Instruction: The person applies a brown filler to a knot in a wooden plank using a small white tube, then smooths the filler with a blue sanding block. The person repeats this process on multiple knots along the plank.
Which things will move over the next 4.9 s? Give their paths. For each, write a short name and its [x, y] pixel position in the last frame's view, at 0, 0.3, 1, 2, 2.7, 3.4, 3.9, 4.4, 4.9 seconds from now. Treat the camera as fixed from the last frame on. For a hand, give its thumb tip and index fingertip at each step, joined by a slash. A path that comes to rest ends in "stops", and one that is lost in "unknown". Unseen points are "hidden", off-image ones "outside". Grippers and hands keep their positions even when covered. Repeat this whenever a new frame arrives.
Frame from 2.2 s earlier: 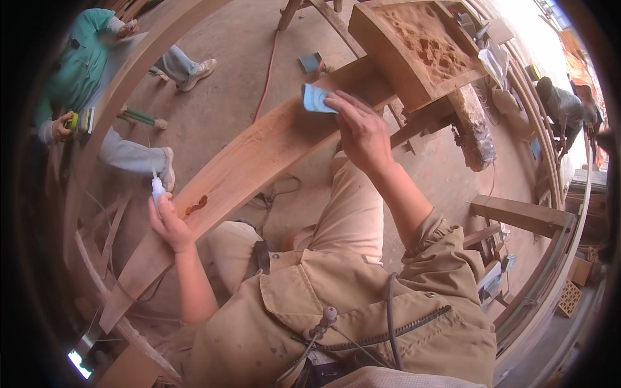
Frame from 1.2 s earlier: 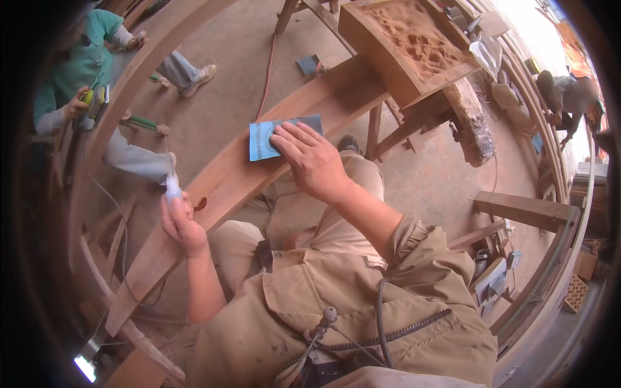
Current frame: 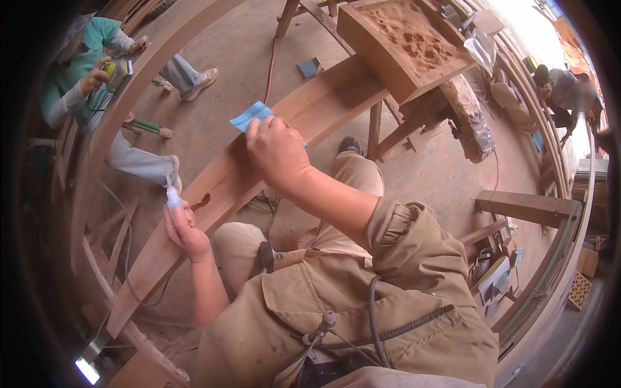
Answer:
blue folded sandpaper: [256, 118] [247, 145] [299, 95] [313, 126] [310, 131] [313, 115] [301, 132] [304, 90] [308, 93]
small white glue bottle: [175, 201] [178, 199] [180, 203] [184, 203] [185, 203] [188, 200] stops
left hand: [171, 205]/[184, 202] [175, 204]/[187, 200] [178, 204]/[189, 201] [183, 206]/[192, 201] [184, 203]/[193, 200] [187, 201]/[194, 197] [185, 202]/[195, 200] [187, 200]/[195, 198] [190, 199]/[196, 197]
right hand: [264, 141]/[266, 136] [273, 160]/[274, 151] [325, 92]/[312, 91] [334, 132]/[310, 123] [330, 136]/[307, 125] [331, 126]/[315, 110] [321, 136]/[304, 121] [330, 105]/[316, 92] [331, 109]/[318, 98]

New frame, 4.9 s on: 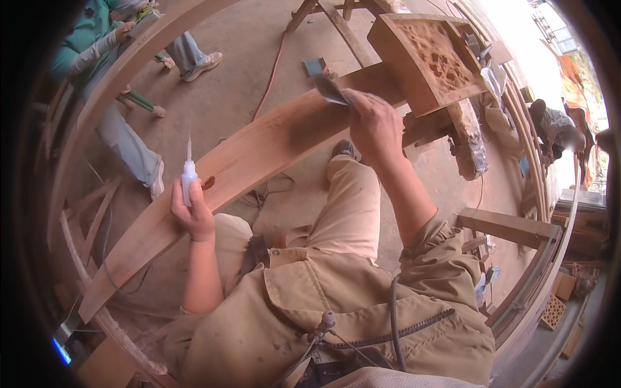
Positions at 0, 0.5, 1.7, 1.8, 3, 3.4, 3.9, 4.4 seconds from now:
blue folded sandpaper: [332, 90] [306, 148] [315, 123] [310, 125] [286, 141] [290, 129] [371, 69] [279, 120]
right hand: [352, 110]/[341, 97] [326, 156]/[317, 135] [335, 131]/[326, 113] [324, 136]/[314, 119] [306, 149]/[298, 125] [300, 145]/[297, 122] [380, 83]/[385, 73] [307, 133]/[312, 134]

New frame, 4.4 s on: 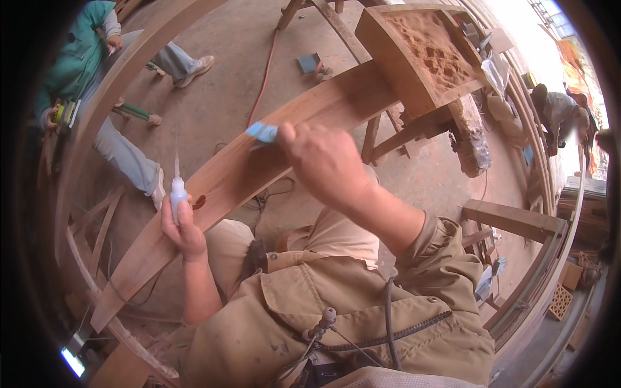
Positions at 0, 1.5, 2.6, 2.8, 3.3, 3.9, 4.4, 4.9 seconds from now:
blue folded sandpaper: [264, 134] [355, 185] [354, 187] [367, 170] [248, 141] [297, 129] [307, 91] [302, 116]
small white glue bottle: [179, 198] [271, 145] [238, 172] [223, 179] [194, 192] [215, 196] stops
left hand: [176, 199]/[185, 195] [288, 142]/[275, 149] [253, 169]/[241, 175] [232, 177]/[227, 179] [191, 192]/[199, 182] [221, 198]/[218, 189] stops
right hand: [294, 145]/[299, 147] [355, 189]/[353, 182] [355, 190]/[353, 185] [365, 173]/[364, 166] [253, 139]/[265, 143] [303, 132]/[315, 130] [339, 89]/[322, 85] [328, 115]/[316, 112]

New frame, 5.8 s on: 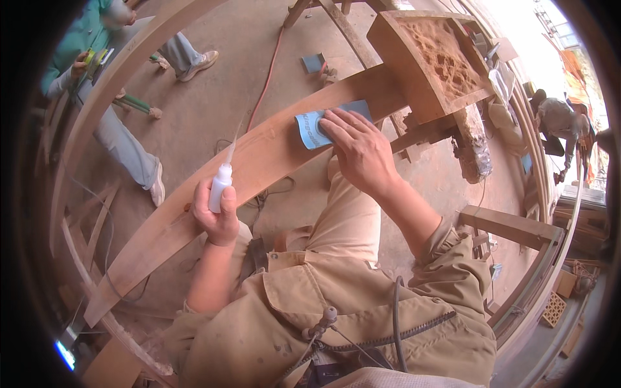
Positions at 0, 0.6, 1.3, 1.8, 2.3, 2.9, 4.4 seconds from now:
blue folded sandpaper: [325, 124] [307, 152] [323, 126] [327, 125] [329, 124] [304, 132] [280, 143]
small white glue bottle: [221, 187] [221, 183] [220, 182] [220, 182] [221, 180] [220, 179] [216, 175]
left hand: [228, 186]/[223, 180] [229, 182]/[224, 176] [226, 183]/[223, 176] [228, 181]/[224, 177] [227, 180]/[224, 174] [228, 176]/[224, 174] [220, 174]/[223, 172]
right hand: [337, 140]/[323, 121] [323, 170]/[301, 146] [335, 141]/[320, 121] [344, 137]/[330, 118] [334, 141]/[330, 119] [316, 147]/[305, 127] [292, 161]/[281, 145]

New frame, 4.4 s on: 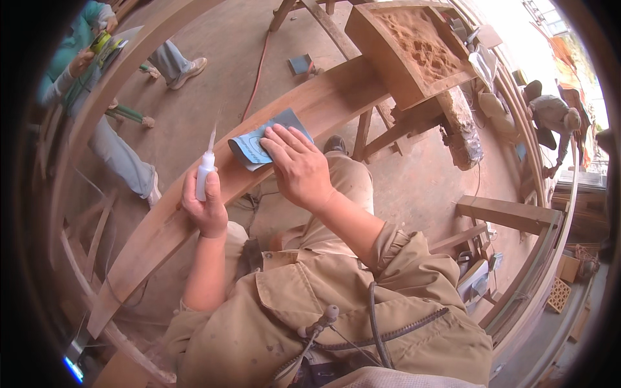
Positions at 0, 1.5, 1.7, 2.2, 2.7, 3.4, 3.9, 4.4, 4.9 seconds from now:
blue folded sandpaper: [266, 141] [338, 77] [371, 70] [272, 158] [248, 116] [236, 119] [319, 93] [295, 115] [176, 218]
small white glue bottle: [206, 175] [196, 169] [201, 162] [237, 155] [215, 126] [192, 135] [278, 83] [251, 124] [140, 247]
wooden box of sawdust and supplies: [414, 49] [414, 49] [414, 49] [414, 49] [414, 49] [414, 49] [414, 49] [398, 51] [302, 86]
left hand: [209, 173]/[212, 172] [198, 170]/[206, 160] [212, 160]/[213, 154] [257, 149]/[240, 151] [236, 114]/[222, 123] [215, 118]/[204, 127] [306, 86]/[310, 73] [271, 110]/[262, 111] [154, 220]/[150, 222]
right hand: [278, 157]/[266, 142] [347, 98]/[344, 87] [369, 90]/[364, 78] [368, 160]/[357, 156] [355, 206]/[356, 211] [382, 193]/[382, 199] [489, 98]/[475, 96] [440, 69]/[428, 45] [356, 104]/[355, 61]

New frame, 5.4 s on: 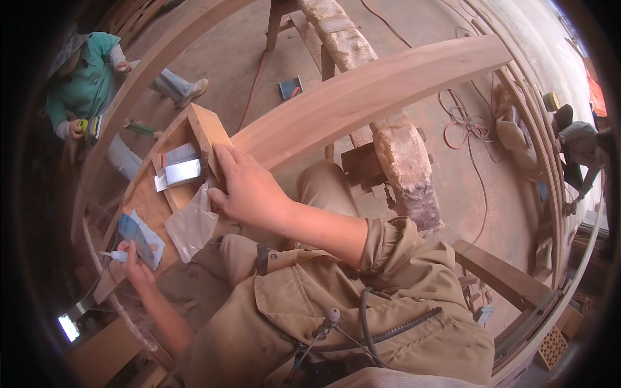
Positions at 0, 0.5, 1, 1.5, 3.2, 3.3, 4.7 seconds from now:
blue folded sandpaper: [142, 239] [178, 209] [355, 133] [412, 153] stops
small white glue bottle: [119, 256] [140, 243] [270, 189] [299, 170] [299, 149] [299, 149] [290, 150]
left hand: [128, 242]/[126, 243] [158, 214]/[148, 222] [293, 185]/[279, 186] [305, 172]/[294, 167] [304, 156]/[296, 140] [303, 157]/[295, 140] [292, 158]/[286, 141]
right hand: [216, 189]/[220, 147] [220, 219]/[211, 196] [367, 126]/[356, 116] [420, 153]/[416, 145] stops

